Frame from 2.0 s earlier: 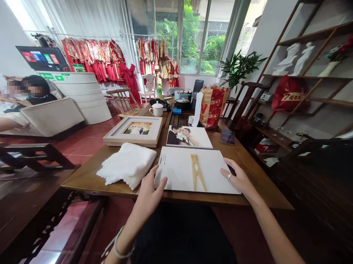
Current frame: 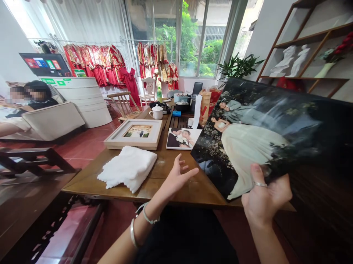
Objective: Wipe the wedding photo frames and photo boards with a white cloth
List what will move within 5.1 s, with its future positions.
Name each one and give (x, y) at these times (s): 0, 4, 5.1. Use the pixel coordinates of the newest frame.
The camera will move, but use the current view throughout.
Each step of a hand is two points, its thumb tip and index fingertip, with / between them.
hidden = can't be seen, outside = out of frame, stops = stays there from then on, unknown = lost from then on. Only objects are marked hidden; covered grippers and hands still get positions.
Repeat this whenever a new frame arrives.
large dark wedding photo board with white back: (270, 139) (202, 146) (195, 147)
small white wedding portrait board: (184, 139) hidden (194, 136)
right hand: (254, 164)/(262, 157) (199, 144)/(196, 139) (195, 145)/(190, 145)

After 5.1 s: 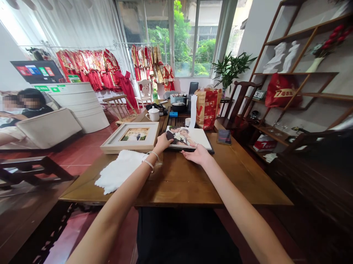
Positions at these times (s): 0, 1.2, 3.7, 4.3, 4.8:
wooden frame with golden-toned wedding photo: (133, 135) (133, 135) (131, 102) (203, 181) (195, 181)
left hand: (172, 135)/(170, 134) (176, 151)/(169, 137) (98, 119)/(99, 121) (166, 199)/(163, 195) (165, 202)/(161, 202)
right hand: (189, 146)/(184, 146) (199, 148)/(193, 150) (162, 126)/(163, 125) (239, 188)/(232, 180) (227, 185)/(227, 194)

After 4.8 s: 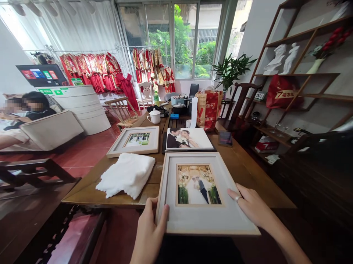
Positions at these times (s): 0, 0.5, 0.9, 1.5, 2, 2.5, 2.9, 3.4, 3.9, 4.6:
wooden frame with golden-toned wedding photo: (197, 185) (200, 165) (199, 155) (199, 171) (203, 175) (202, 176) (207, 174) (205, 175) (202, 175) (200, 175)
white cloth: (127, 174) (127, 174) (127, 174) (127, 174) (127, 174) (127, 174) (129, 171) (168, 177) (179, 197) (175, 166)
left hand: (168, 207)/(164, 206) (171, 180)/(167, 176) (173, 165)/(171, 163) (171, 186)/(167, 186) (177, 193)/(172, 196) (142, 185)/(145, 163) (141, 183)/(147, 170) (183, 188)/(194, 170) (192, 217)/(206, 180) (188, 170)/(197, 151)
right hand: (229, 189)/(229, 198) (227, 168)/(229, 177) (223, 156)/(227, 164) (218, 157)/(219, 147) (222, 153)/(220, 147) (223, 154)/(219, 148) (229, 155)/(225, 147) (223, 156)/(220, 148) (221, 160)/(217, 149) (220, 160)/(216, 150)

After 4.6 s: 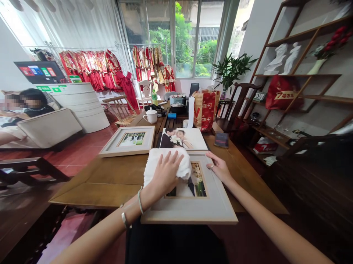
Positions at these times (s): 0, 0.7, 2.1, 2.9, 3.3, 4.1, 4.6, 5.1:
white cloth: (167, 167) (172, 200) (187, 185) (197, 204) (199, 191) (169, 164) (164, 191) (162, 172)
left hand: (170, 176)/(182, 155) (174, 232)/(194, 189) (197, 208)/(206, 180) (212, 234)/(219, 197) (216, 214)/(216, 182) (172, 177)/(185, 159) (160, 222)/(181, 188) (160, 190)/(174, 169)
right hand: (207, 165)/(204, 154) (208, 165)/(205, 154) (210, 172)/(202, 162) (210, 168)/(202, 161) (210, 166)/(203, 159) (210, 170)/(201, 161) (209, 173)/(201, 161) (211, 173)/(201, 161)

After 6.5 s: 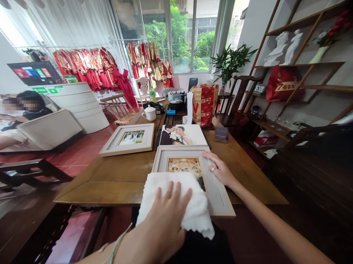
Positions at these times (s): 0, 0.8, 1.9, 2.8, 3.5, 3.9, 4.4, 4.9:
white cloth: (175, 202) (191, 177) (196, 200) (166, 176) (161, 191) (163, 178) (165, 171) (168, 184)
left hand: (173, 231)/(191, 191) (190, 192)/(206, 174) (202, 219)/(214, 194) (166, 187)/(180, 172) (150, 217)/(171, 182) (154, 200)/(173, 171) (157, 190)/(173, 165) (160, 210)/(178, 176)

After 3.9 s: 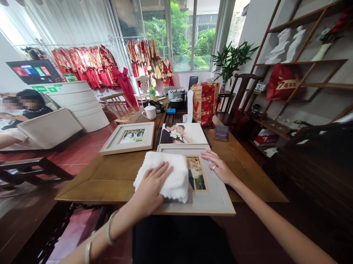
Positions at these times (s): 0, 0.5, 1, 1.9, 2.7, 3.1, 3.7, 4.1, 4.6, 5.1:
white cloth: (163, 175) (165, 168) (168, 181) (173, 204) (189, 197) (187, 168) (195, 199) (174, 159) (163, 199) (165, 154)
left hand: (154, 197)/(173, 169) (156, 187)/(173, 163) (160, 207)/(178, 173) (160, 236)/(182, 189) (188, 220)/(199, 188) (188, 184)/(193, 163) (196, 223)/(223, 199) (176, 169)/(192, 154) (158, 220)/(188, 193) (163, 166)/(175, 151)
right hand: (210, 167)/(200, 157) (210, 166)/(200, 157) (210, 167)/(200, 158) (209, 164)/(201, 155) (206, 162)/(198, 155) (205, 160)/(198, 153) (205, 159)/(198, 153) (204, 162)/(198, 154) stops

